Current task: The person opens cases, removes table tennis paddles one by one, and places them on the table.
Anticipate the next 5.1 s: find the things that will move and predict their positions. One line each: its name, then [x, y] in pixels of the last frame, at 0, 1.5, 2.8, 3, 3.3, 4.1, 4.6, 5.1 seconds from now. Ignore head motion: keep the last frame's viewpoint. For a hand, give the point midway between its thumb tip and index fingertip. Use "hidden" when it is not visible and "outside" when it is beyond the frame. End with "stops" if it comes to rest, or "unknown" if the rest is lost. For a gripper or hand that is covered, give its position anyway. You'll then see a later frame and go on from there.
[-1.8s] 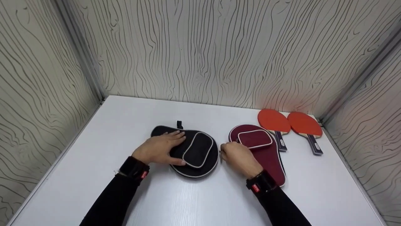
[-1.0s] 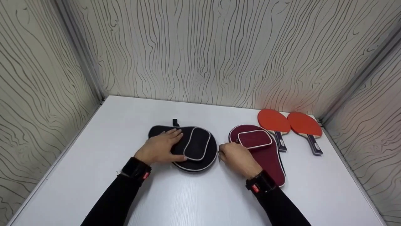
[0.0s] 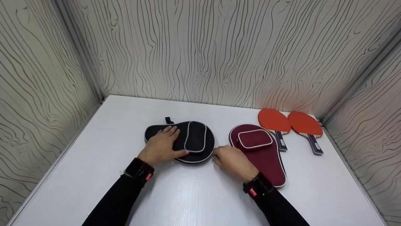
black paddle case: [184, 141] [193, 143] [193, 140] [193, 140] [193, 140] [195, 144] [196, 147] [197, 150]
left hand: [188, 146] [193, 155] [192, 152] [192, 152] [193, 153] [197, 159] [203, 164] [210, 173]
right hand: [219, 164] [231, 155] [220, 164] [217, 166] [217, 165] [227, 154] [228, 152] [226, 147]

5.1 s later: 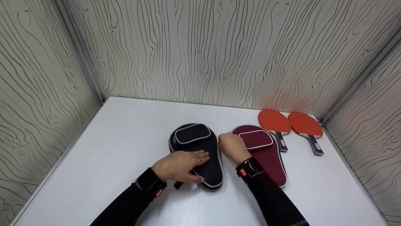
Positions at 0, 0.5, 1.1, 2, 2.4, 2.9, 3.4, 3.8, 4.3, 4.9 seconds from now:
black paddle case: [197, 151] [197, 150] [195, 147] [189, 142] [185, 139] [182, 136] [178, 134] stops
right hand: [226, 148] [227, 149] [226, 151] [223, 155] [223, 157] [222, 159] [220, 162] [218, 165] [213, 170] [206, 172]

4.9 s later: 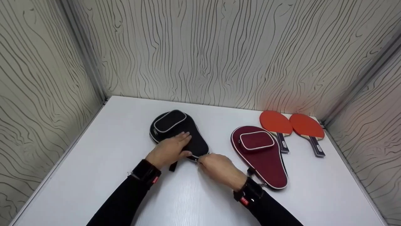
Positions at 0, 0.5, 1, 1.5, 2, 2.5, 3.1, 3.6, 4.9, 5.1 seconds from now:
black paddle case: [178, 133] [178, 133] [178, 134] [179, 135] [193, 143] [198, 148] [199, 148] [199, 148] [203, 142] [199, 142]
left hand: [195, 150] [195, 150] [195, 152] [197, 157] [205, 168] [206, 173] [214, 180] [214, 187] [197, 162] [193, 162]
right hand: [207, 172] [202, 169] [206, 167] [223, 160] [228, 158] [226, 162] [227, 163] [226, 166] [232, 161] [233, 161]

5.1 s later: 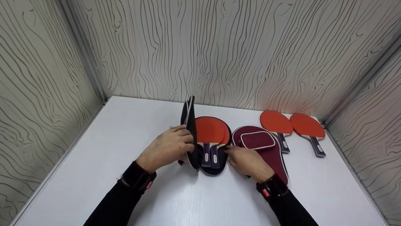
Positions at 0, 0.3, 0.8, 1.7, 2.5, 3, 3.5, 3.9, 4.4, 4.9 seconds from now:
black paddle case: [199, 142] [194, 145] [189, 146] stops
red table tennis paddle: [207, 136] [207, 136] [207, 136] [207, 136] [204, 137] [203, 135] [198, 130] [196, 126] [184, 115] [167, 104]
left hand: [193, 162] [190, 161] [187, 158] [198, 157] [208, 166] [206, 161] [197, 145] [186, 132] [176, 123] [158, 115]
right hand: [233, 161] [233, 161] [231, 161] [227, 165] [221, 170] stops

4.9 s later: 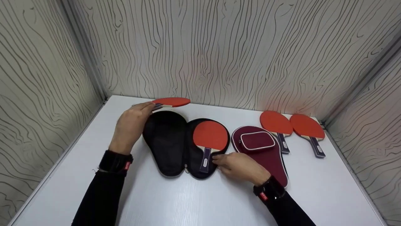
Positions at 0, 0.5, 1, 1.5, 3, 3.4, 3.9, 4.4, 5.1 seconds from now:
red table tennis paddle: [167, 104] [146, 100] [130, 103] [122, 107] [125, 107] stops
left hand: [158, 114] [136, 111] [123, 113] [113, 116] [121, 125] [123, 129] [121, 128] [141, 117] [176, 128]

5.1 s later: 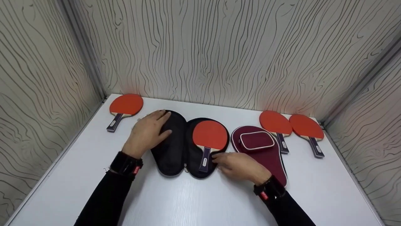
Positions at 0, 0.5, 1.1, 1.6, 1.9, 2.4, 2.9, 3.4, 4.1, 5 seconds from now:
black paddle case: [185, 143] [185, 143] [185, 143] [185, 143] [185, 143] [185, 143] [185, 143] [185, 143] [185, 143] [190, 161]
red table tennis paddle: [209, 139] [209, 139] [209, 139] [209, 139] [209, 139] [209, 139] [210, 137] [209, 132] [203, 129] [187, 114]
left hand: [175, 127] [191, 138] [204, 154] [212, 166] [213, 169] [214, 164] [215, 161] [213, 153] [198, 140] [182, 126]

